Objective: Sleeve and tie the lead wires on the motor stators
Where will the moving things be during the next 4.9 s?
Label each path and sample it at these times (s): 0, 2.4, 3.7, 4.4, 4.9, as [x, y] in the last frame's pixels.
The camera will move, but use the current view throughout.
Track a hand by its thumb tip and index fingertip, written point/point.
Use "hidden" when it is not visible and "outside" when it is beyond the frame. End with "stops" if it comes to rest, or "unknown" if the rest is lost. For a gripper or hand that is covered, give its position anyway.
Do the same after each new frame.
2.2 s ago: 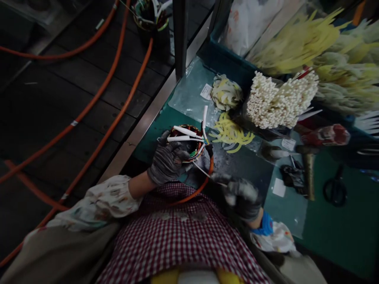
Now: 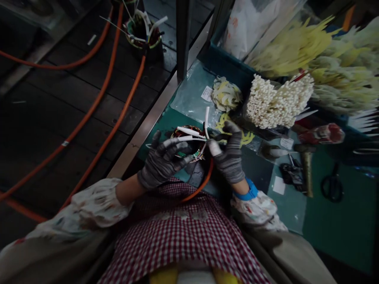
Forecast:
motor stator with orange cable: [189, 144] [182, 141] [179, 140] [181, 140] [181, 138]
left hand: [181, 158]/[186, 155] [176, 157]/[174, 151] [178, 158]/[175, 148] [177, 155]/[173, 150] [169, 157]/[168, 153]
right hand: [207, 140]/[214, 126] [200, 177]/[184, 180] [172, 153]/[173, 151] [175, 163]/[173, 160] [214, 136]/[210, 137]

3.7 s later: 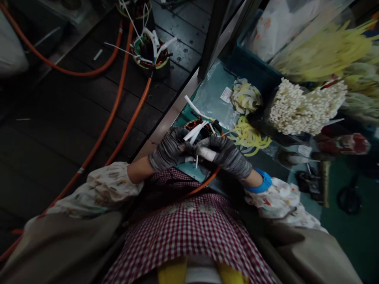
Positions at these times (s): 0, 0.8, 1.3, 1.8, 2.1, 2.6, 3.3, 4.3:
motor stator with orange cable: [198, 140] [199, 139] [199, 137] [199, 137] [197, 137] [201, 155] [202, 157] [228, 156]
small white glue bottle: [295, 159] [295, 159] [295, 159] [289, 161] [305, 155] [206, 175] [205, 176] [229, 169]
left hand: [194, 157]/[191, 147] [193, 154]/[189, 148] [187, 155]/[185, 151] [201, 128]/[208, 118] [201, 128]/[200, 123] [197, 150]/[202, 133] [193, 166]/[201, 146] [231, 148]/[227, 139]
right hand: [196, 152]/[194, 150] [192, 162]/[190, 159] [238, 138]/[234, 139] [290, 161]/[296, 160] [292, 157]/[300, 159] [203, 177]/[203, 166] [198, 178]/[197, 170] [227, 167]/[225, 167]

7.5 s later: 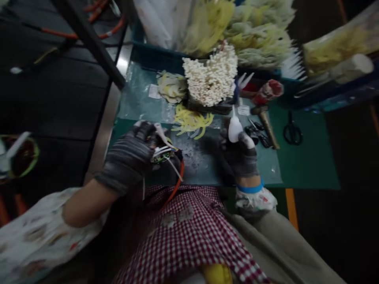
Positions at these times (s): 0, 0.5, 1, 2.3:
small white glue bottle: [235, 128] [259, 67] outside outside
left hand: [153, 151]/[159, 133] [147, 148]/[155, 130] [147, 149]/[151, 137] [149, 152]/[157, 141]
right hand: [235, 133]/[220, 129] [261, 66]/[241, 72] outside outside

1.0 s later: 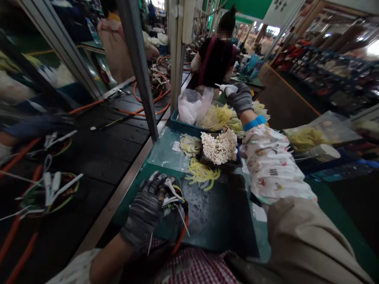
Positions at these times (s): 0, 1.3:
small white glue bottle: [229, 90] [219, 85]
right hand: [222, 88]/[224, 89] [212, 84]/[216, 89]

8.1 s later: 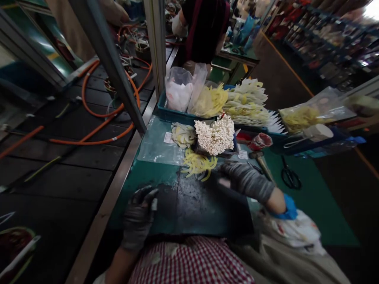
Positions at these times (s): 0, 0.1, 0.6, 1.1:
left hand: [149, 197]/[157, 192] [154, 195]/[160, 187] [190, 178]/[189, 155] [174, 165]/[176, 154]
right hand: [218, 178]/[218, 174] [215, 182]/[212, 170] [205, 176]/[206, 161] [204, 174]/[198, 168]

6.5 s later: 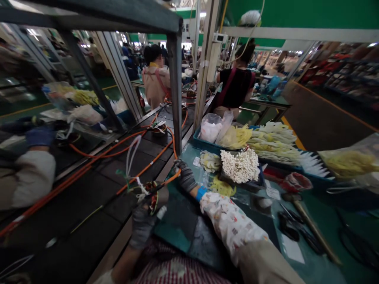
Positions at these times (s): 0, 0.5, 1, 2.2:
motor stator with orange cable: [154, 199] [178, 187] [197, 207] [202, 205]

